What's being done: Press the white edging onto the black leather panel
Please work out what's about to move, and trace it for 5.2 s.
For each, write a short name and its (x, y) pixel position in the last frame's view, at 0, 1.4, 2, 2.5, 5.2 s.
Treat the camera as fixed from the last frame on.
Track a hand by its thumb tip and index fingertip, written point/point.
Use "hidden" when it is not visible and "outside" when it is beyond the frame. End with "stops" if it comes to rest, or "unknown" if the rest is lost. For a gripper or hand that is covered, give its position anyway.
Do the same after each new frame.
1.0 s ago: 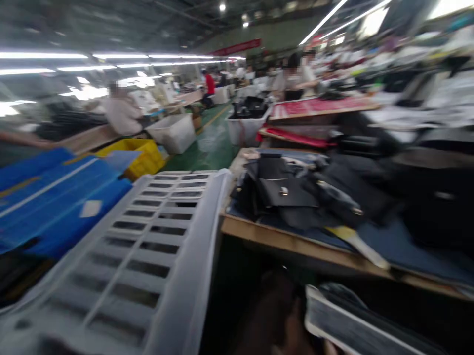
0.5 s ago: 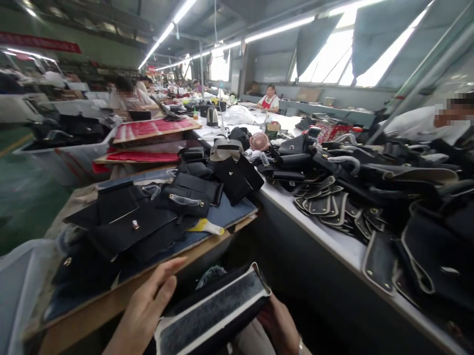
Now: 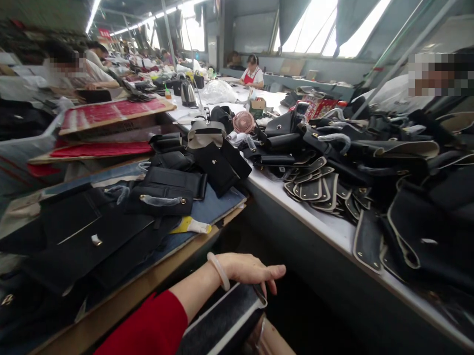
black leather bag with white edging: (226, 320) (223, 298) (230, 313) (231, 307) (220, 324)
yellow notched scraper tool: (189, 226) (191, 223) (281, 320) (273, 314) (297, 313)
left hand: (286, 269)/(275, 301) (266, 316)/(266, 306) (262, 318)/(272, 294) (264, 313)/(270, 267) (246, 272)/(250, 273)
right hand: (224, 296)/(222, 293) (207, 232)/(203, 226) (286, 320)/(290, 334) (278, 312)/(280, 328) (283, 303)/(270, 318)

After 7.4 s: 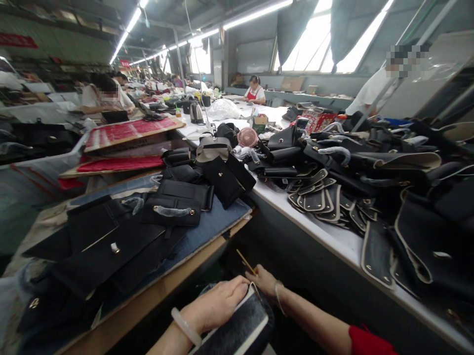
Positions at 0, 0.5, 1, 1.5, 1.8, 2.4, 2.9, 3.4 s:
black leather bag with white edging: (238, 326) (240, 318) (247, 309) (247, 311) (247, 314) (243, 323) (239, 330) (223, 332)
yellow notched scraper tool: (249, 265) (267, 284) (262, 273) (264, 276) (266, 279) (267, 288) (268, 307) (265, 313)
left hand: (244, 298)/(252, 299) (247, 281)/(252, 287) (248, 280)/(253, 268) (248, 282)/(254, 284) (249, 283)/(253, 287) unknown
right hand: (246, 271)/(249, 277) (264, 287)/(277, 286) (242, 260)/(257, 262) (243, 262)/(259, 264) (245, 263)/(261, 268) (248, 264)/(266, 275) (252, 273)/(269, 290) (251, 278)/(268, 302)

